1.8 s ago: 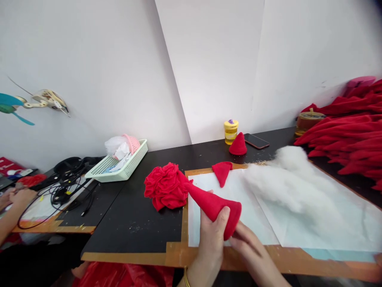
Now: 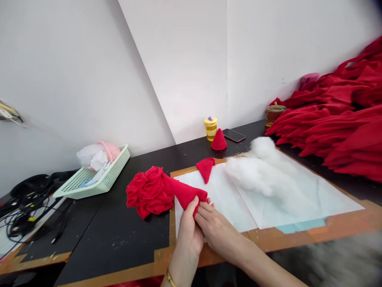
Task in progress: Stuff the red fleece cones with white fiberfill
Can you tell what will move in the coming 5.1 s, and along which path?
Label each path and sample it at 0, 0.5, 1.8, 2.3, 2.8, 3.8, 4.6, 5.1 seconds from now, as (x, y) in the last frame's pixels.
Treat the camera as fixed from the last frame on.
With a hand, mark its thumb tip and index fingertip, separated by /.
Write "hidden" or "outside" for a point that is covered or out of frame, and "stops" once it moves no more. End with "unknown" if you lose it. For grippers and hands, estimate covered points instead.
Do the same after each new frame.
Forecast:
red fleece cone: (187, 195) (195, 192) (203, 190) (198, 189) (198, 189) (196, 188) (203, 192) (203, 197)
large wad of white fiberfill: (264, 172) (264, 172) (269, 171) (262, 167) (277, 168) (273, 177) stops
tuft of white fiberfill: hidden hidden hidden hidden hidden (201, 188) (208, 201) (203, 199)
left hand: (199, 197)/(203, 198) (198, 198)/(215, 204) (204, 185)/(202, 180) (258, 181)/(240, 155) (252, 185)/(235, 161) (192, 188)/(197, 182) (200, 199)/(204, 184) (195, 205)/(200, 188)
right hand: (201, 221)/(186, 221) (233, 171)/(229, 160) (227, 176)/(225, 167) (248, 168)/(256, 171) (285, 140)/(275, 137) (204, 187)/(203, 189) (215, 198)/(205, 186) (208, 203)/(211, 200)

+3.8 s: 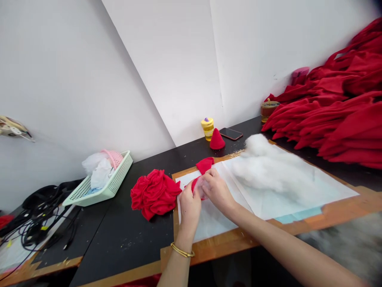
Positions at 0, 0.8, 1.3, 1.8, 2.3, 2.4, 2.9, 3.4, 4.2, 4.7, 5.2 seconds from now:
red fleece cone: (196, 187) (203, 190) (203, 194) (206, 197) (206, 199) (207, 199) (210, 198) (196, 196) (193, 198) (194, 200) (202, 197)
tuft of white fiberfill: (201, 186) (208, 198) (203, 196) (209, 201) (207, 204) (207, 203) (211, 202) (205, 200) hidden hidden hidden
left hand: (193, 187)/(197, 180) (200, 196)/(204, 181) (196, 203)/(199, 186) (208, 208)/(209, 190) (203, 208)/(203, 194) (207, 212)/(204, 192) (201, 208)/(195, 191) (191, 184)/(195, 185) (195, 193)/(182, 186) (202, 195)/(191, 188) (204, 195)/(204, 189)
right hand: (204, 185)/(203, 186) (215, 195)/(205, 183) (209, 200)/(210, 197) (215, 195)/(217, 193) (213, 199)/(217, 195) (213, 198)/(217, 194) (218, 199)/(222, 195) (217, 196)/(220, 192) (212, 202)/(206, 199) (202, 226)/(194, 208) (211, 202)/(205, 202)

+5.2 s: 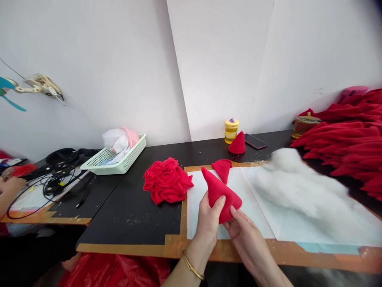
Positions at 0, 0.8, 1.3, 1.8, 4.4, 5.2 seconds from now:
red fleece cone: (222, 197) (215, 203) (197, 192) (193, 189) hidden hidden
red fleece cone: (223, 169) (223, 169) (223, 169) (223, 169) (216, 172) (224, 212)
left hand: (225, 196)/(222, 189) (219, 192)/(216, 194) (200, 183)/(198, 183) (194, 176)/(197, 179) (167, 228)/(172, 220) (223, 196)/(218, 187)
right hand: (233, 205)/(224, 203) (222, 213)/(219, 205) (218, 214)/(209, 206) (227, 216)/(221, 208) (218, 164)/(213, 165) (285, 198)/(274, 179)

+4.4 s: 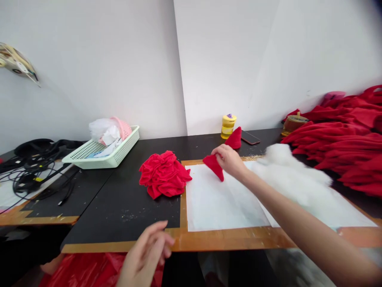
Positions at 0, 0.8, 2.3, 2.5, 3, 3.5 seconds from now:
red fleece cone: (214, 165) (226, 202) (225, 193) (218, 197) (217, 188) (229, 181)
tuft of white fiberfill: hidden hidden (227, 168) (226, 172) (239, 189) (235, 199)
left hand: (170, 221)/(172, 213) (224, 187)/(219, 178) (231, 170)/(228, 174) (230, 179)/(228, 179) (213, 182)/(216, 171) (224, 195)/(238, 190)
right hand: (216, 156)/(212, 158) (279, 187)/(270, 171) (238, 174)/(230, 163) (232, 177)/(229, 168) (242, 184)/(247, 196) (230, 182)/(231, 192)

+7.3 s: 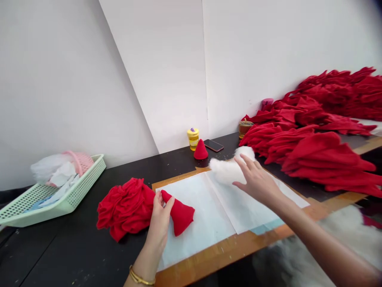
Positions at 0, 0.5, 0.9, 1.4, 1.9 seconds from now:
large wad of white fiberfill: (238, 171) (229, 169) (251, 167) (237, 179) (245, 174)
left hand: (173, 196)/(165, 190) (241, 186)/(231, 166) (207, 185)/(211, 185) (224, 199)/(221, 179) (173, 178)/(176, 174)
right hand: (236, 183)/(231, 166) (235, 164)/(240, 173) (278, 141)/(272, 152) (234, 189)/(217, 175) (238, 184)/(229, 171)

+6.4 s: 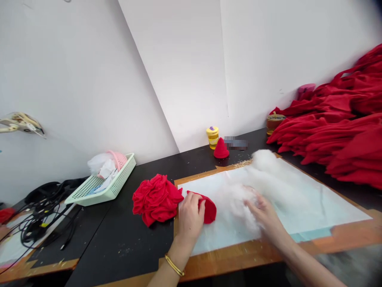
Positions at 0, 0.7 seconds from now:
red fleece cone: (205, 207) (202, 198)
left hand: (199, 202)/(204, 204) (214, 204)/(218, 204)

